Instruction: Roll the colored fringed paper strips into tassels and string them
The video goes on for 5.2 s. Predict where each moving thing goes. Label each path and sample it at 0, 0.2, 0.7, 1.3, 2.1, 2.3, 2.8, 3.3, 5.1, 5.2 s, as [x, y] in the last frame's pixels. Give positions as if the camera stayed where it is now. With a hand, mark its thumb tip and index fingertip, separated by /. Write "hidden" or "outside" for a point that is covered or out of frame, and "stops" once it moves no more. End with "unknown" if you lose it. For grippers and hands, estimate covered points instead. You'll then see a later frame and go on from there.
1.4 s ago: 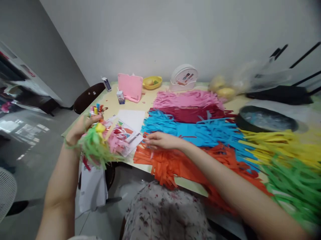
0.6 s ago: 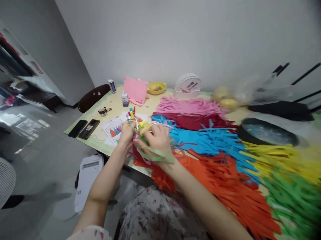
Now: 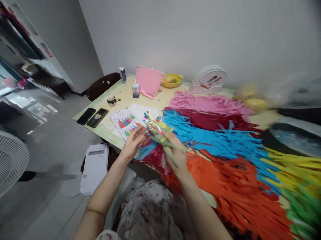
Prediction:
bunch of multicolored paper tassels: [158, 140] [164, 147] [153, 150] [148, 144] [140, 144] [139, 144] hidden hidden [231, 199] [236, 200]
plastic packet with printed tassel garland card: [128, 124] [129, 125] [134, 125] [133, 123] [132, 123] [133, 124] [146, 135] [180, 134] [231, 206] [216, 209]
left hand: [144, 135]/[144, 128] [135, 142]/[136, 133] [136, 137]/[138, 133] [135, 138]/[138, 134] [135, 139]/[138, 136] [138, 141]/[141, 137] [126, 123]/[125, 121] [145, 134]/[144, 127] [194, 225]/[190, 199] [193, 223]/[191, 198]
right hand: [166, 144]/[159, 131] [175, 147]/[168, 134] [155, 145]/[146, 136] [146, 152]/[139, 140] [142, 145]/[139, 141] [139, 144]/[137, 141] [166, 150]/[153, 146] [207, 149]/[193, 146] [248, 208]/[255, 225] [271, 211]/[278, 231]

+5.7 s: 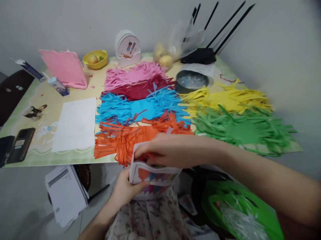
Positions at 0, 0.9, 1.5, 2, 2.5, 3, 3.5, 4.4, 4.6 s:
bunch of multicolored paper tassels: [148, 159] [140, 162] hidden hidden hidden hidden hidden hidden hidden
plastic packet with printed tassel garland card: [153, 177] [145, 173] [128, 131] [130, 104] [131, 101] [141, 156] [143, 172] [141, 175] [141, 176]
left hand: [148, 183]/[143, 180] [146, 185]/[143, 175] [121, 139]/[116, 134] [127, 111]/[123, 105] [128, 117]/[123, 110] [118, 144]/[109, 130] [123, 146]/[123, 143] [121, 149]/[125, 142] [121, 151]/[128, 148]
right hand: [151, 159]/[140, 166] [141, 195]/[145, 183] unknown

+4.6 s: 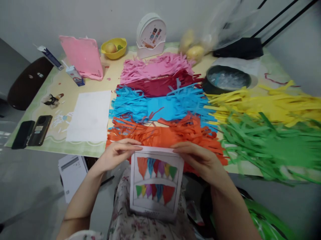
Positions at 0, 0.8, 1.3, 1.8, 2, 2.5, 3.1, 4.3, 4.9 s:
plastic packet with printed tassel garland card: [155, 183] [157, 185] [156, 186] [156, 187] [156, 187] [155, 187] [86, 190] [93, 181] [97, 184]
left hand: [135, 151]/[143, 149] [143, 150]/[147, 150] [141, 152]/[146, 152] [141, 154]/[146, 154] [141, 154]/[146, 154] [136, 159]/[144, 155] [78, 194]/[83, 185] [95, 156]/[97, 157] [93, 159]/[98, 154]
right hand: [181, 154]/[174, 154] [178, 152]/[170, 153] [178, 155]/[169, 156] [177, 157]/[169, 159] [177, 158]/[169, 159] [176, 163]/[168, 157] [115, 174]/[99, 172] [98, 144]/[95, 144] [121, 144]/[125, 125]

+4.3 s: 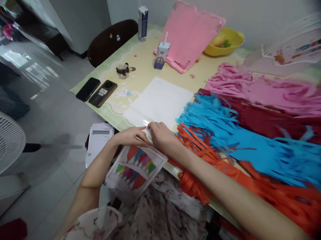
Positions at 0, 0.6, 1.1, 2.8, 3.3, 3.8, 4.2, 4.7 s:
plastic packet with printed tassel garland card: [135, 168] [190, 205] outside hidden hidden hidden hidden hidden
orange fringed paper sheet: hidden hidden hidden hidden [252, 188] [263, 196] [284, 172] [204, 119]
left hand: [149, 147]/[150, 149] [195, 171]/[200, 169] outside unknown

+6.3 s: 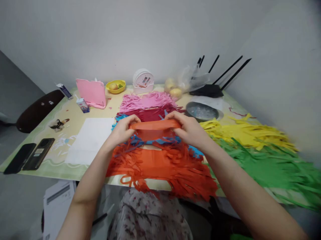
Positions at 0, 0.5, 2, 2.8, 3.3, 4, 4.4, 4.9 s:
orange fringed paper sheet: [155, 127] [157, 132] [160, 142] [160, 143] [160, 143] [160, 146] stops
left hand: [134, 131]/[140, 127] [136, 135]/[143, 135] [145, 142]/[148, 145] [150, 144]/[148, 140] [150, 143]/[152, 141] [150, 147]/[152, 143] [147, 144]/[150, 144] [154, 147]/[155, 151]
right hand: [175, 129]/[165, 125] [180, 134]/[169, 136] [175, 143]/[176, 146] [172, 145]/[169, 140] [173, 145]/[168, 143] [172, 149]/[166, 145] [173, 148]/[169, 145] [171, 150]/[165, 146]

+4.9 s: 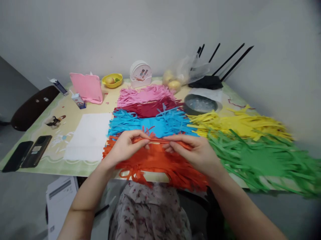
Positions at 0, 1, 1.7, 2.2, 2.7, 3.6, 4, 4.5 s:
orange fringed paper sheet: [157, 141] [154, 147] [149, 135] [143, 121] [142, 120] [145, 127] [148, 127] [147, 133]
left hand: [151, 141]/[152, 144] [150, 147]/[151, 150] [147, 136]/[154, 134] [136, 113]/[139, 114] [142, 115]/[144, 116] [146, 122]/[147, 124] [147, 125]/[149, 126] [148, 132]/[149, 133]
right hand: [168, 143]/[162, 139] [169, 155]/[156, 152] [151, 138]/[147, 138] [186, 98]/[183, 100] unknown

